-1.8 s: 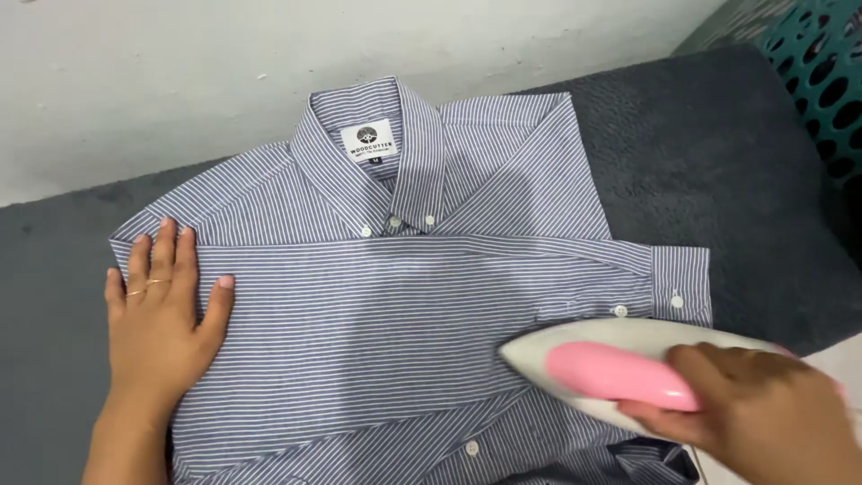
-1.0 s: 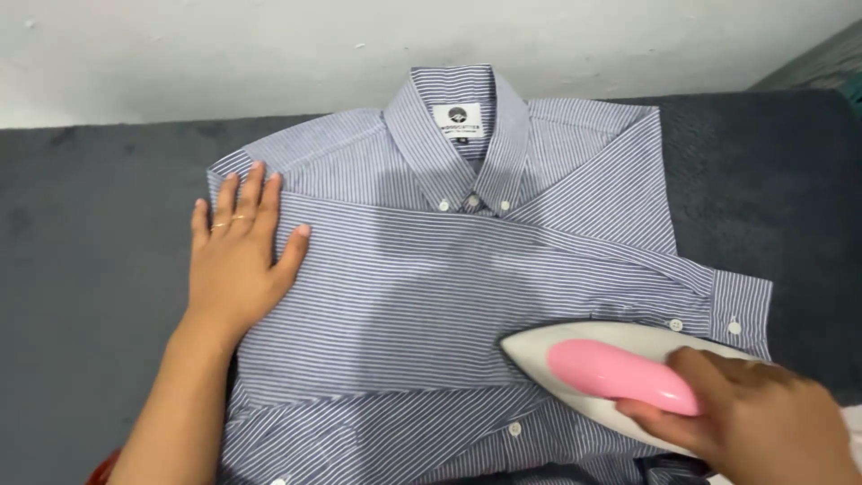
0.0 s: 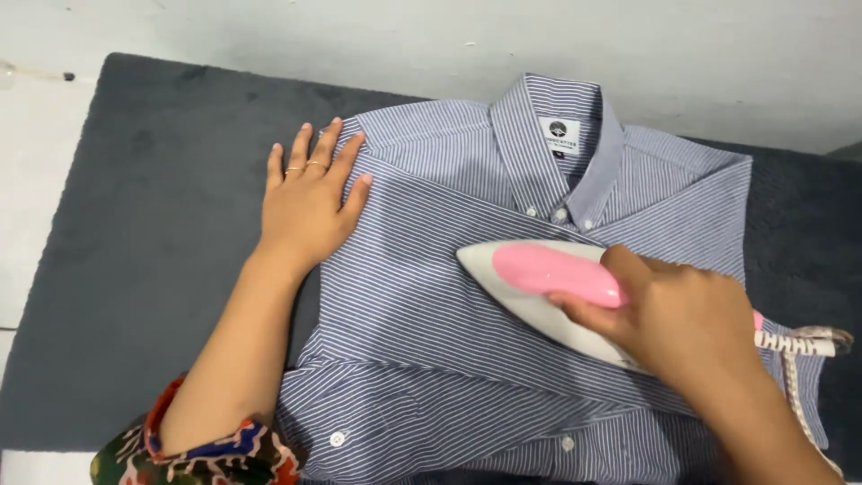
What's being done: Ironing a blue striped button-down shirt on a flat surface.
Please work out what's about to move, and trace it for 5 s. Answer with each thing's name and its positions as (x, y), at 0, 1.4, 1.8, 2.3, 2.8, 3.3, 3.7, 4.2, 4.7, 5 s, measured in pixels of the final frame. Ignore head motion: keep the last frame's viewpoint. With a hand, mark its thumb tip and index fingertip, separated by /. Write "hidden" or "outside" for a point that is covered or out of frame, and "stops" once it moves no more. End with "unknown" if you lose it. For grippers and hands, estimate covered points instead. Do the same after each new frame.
pink and white iron: (606, 296) (431, 243) (429, 249) (453, 290) (477, 334) (551, 277) (708, 281) (792, 304) (733, 271) (821, 318)
left hand: (367, 179)/(359, 135) (300, 148)/(299, 111) (300, 151)/(301, 121) (341, 187)/(334, 150) (340, 186)/(337, 153) (347, 180)/(342, 148) (346, 183)/(338, 152) (341, 187)/(336, 155) stops
right hand: (562, 301)/(620, 285) (370, 220)/(436, 208) (372, 240)/(428, 212) (404, 301)/(459, 271) (429, 354)/(484, 322) (509, 286)/(568, 256) (691, 278)/(750, 261) (789, 303)/(846, 291) (704, 274)/(767, 254) (815, 323)/outside

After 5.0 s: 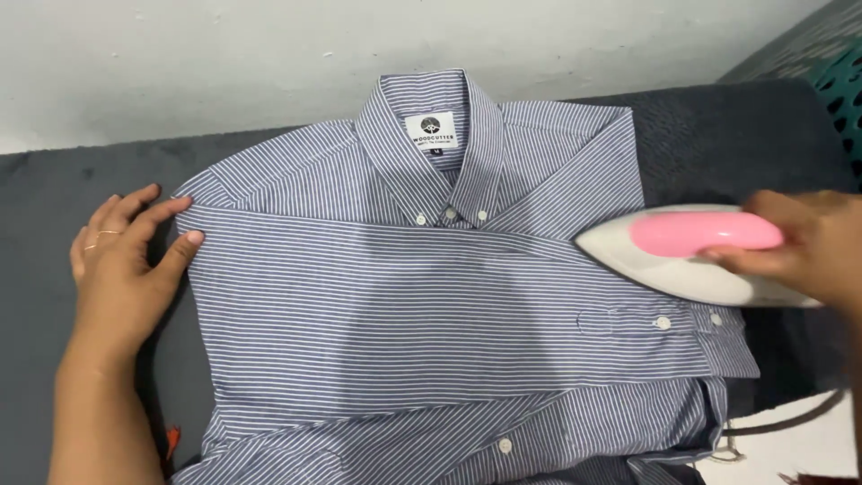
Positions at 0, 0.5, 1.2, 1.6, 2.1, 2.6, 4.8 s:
pink and white iron: (714, 252) (647, 256) (596, 250) (680, 251) (664, 270) (621, 265) (736, 404)
left hand: (199, 238)/(186, 206) (195, 229)/(194, 202) (193, 231)/(187, 201) (192, 232)/(187, 202) (183, 229)/(184, 193) (182, 230)/(184, 199) (343, 285)/(345, 238)
right hand: (709, 258)/(757, 236) (621, 269)/(677, 234) (563, 265)/(610, 231) (665, 261)/(724, 229) (632, 286)/(693, 253) (586, 293)/(636, 249) (715, 430)/(752, 397)

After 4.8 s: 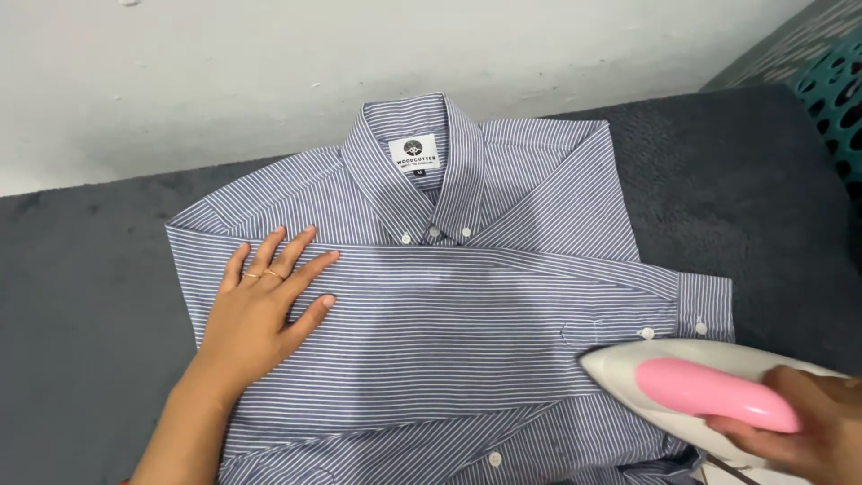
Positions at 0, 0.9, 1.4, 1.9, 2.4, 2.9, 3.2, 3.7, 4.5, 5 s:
pink and white iron: (727, 401) (640, 388) (520, 364) (508, 279) (469, 323) (395, 358) (365, 298) (336, 369) (309, 292) (302, 235)
left hand: (331, 301)/(332, 255) (315, 298)/(312, 249) (274, 273)/(273, 235) (241, 253)/(242, 221) (215, 244)/(208, 214) (189, 240)/(182, 213) (184, 245)/(178, 213) (173, 248)/(161, 213) (97, 224)/(86, 193) (124, 229)/(113, 200)
right hand: (707, 428)/(742, 393) (631, 417)/(658, 376) (473, 418)/(513, 364) (456, 294)/(503, 260) (406, 370)/(443, 312) (308, 412)/(356, 356) (263, 331)/(324, 294) (226, 437)/(271, 375) (175, 316)/(247, 271) (179, 246)/(237, 210)

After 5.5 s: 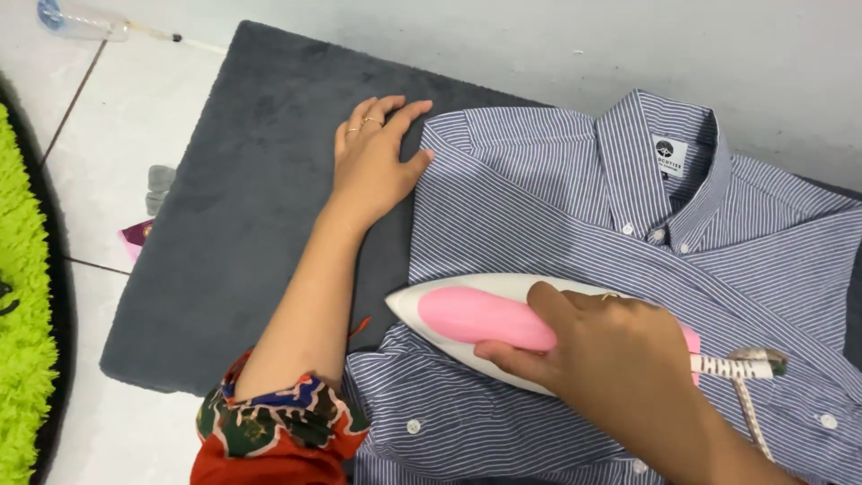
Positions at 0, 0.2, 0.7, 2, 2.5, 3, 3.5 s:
pink and white iron: (541, 334) (544, 312) (669, 292) outside outside outside outside
blue striped button-down shirt: (609, 323) (609, 323) (609, 323) (609, 323) (609, 323) (609, 323) (613, 304)
left hand: (429, 158)/(425, 105) (431, 159)/(427, 109) (440, 169)/(437, 124) (453, 172)/(447, 124) (650, 418)/(664, 363) (704, 419)/(711, 373) (719, 422)/(748, 402)
right hand: (485, 347)/(542, 316) (489, 310)/(552, 291) (620, 279)/(696, 270) outside outside outside (780, 470)/(808, 439)

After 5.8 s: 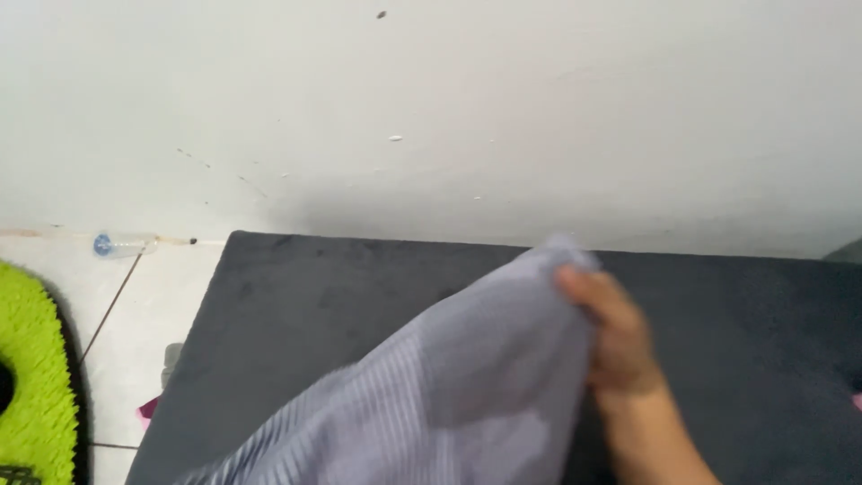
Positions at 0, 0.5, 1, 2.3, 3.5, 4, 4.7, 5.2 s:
blue striped button-down shirt: (458, 391) (692, 344) (548, 358) (559, 339) (576, 291) (568, 293) (554, 292) (570, 286)
right hand: (580, 273)/(546, 283) outside (671, 260)/(663, 252) (650, 244)/(643, 241) (732, 247)/(719, 227) (712, 260)/(699, 238) (695, 256)/(715, 217) (770, 257)/(781, 212)

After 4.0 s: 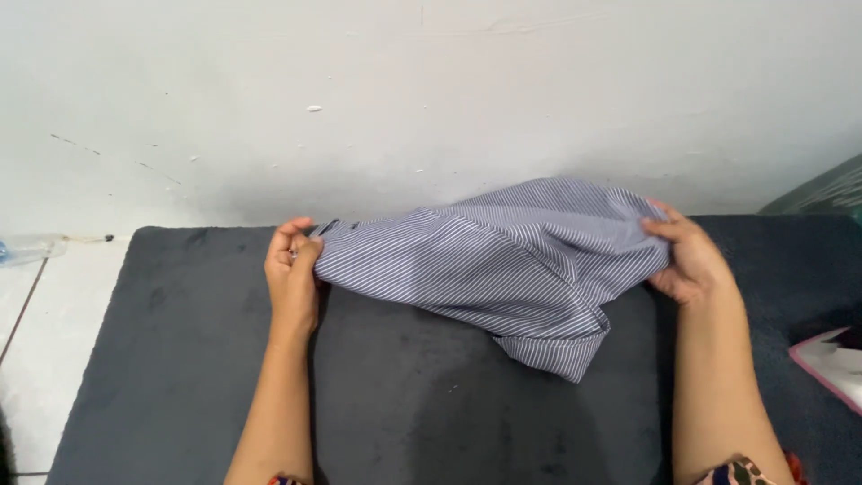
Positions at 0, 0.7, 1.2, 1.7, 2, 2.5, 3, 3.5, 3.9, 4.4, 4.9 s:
blue striped button-down shirt: (505, 267) (492, 267) (506, 260) (520, 270) (513, 264) (513, 297) (507, 296) (507, 295) (504, 292) (510, 292) (511, 316)
left hand: (307, 235)/(311, 224) (305, 246)/(285, 209) (296, 261)/(268, 201) (341, 263)/(343, 238) (351, 271)/(348, 257) (276, 320)/(293, 312) (308, 242)/(299, 242) (310, 226)/(302, 232) (307, 228)/(296, 235) (329, 348)/(318, 313) (293, 403)/(303, 370)
right hand: (647, 222)/(635, 201) (630, 219)/(650, 177) (702, 216)/(713, 168) (719, 227)/(707, 219) (684, 218)/(681, 188) (701, 274)/(686, 269) (690, 233)/(679, 221) (699, 262)/(674, 216) (692, 261)/(698, 215) (707, 346)/(697, 326) (726, 395)/(715, 381)

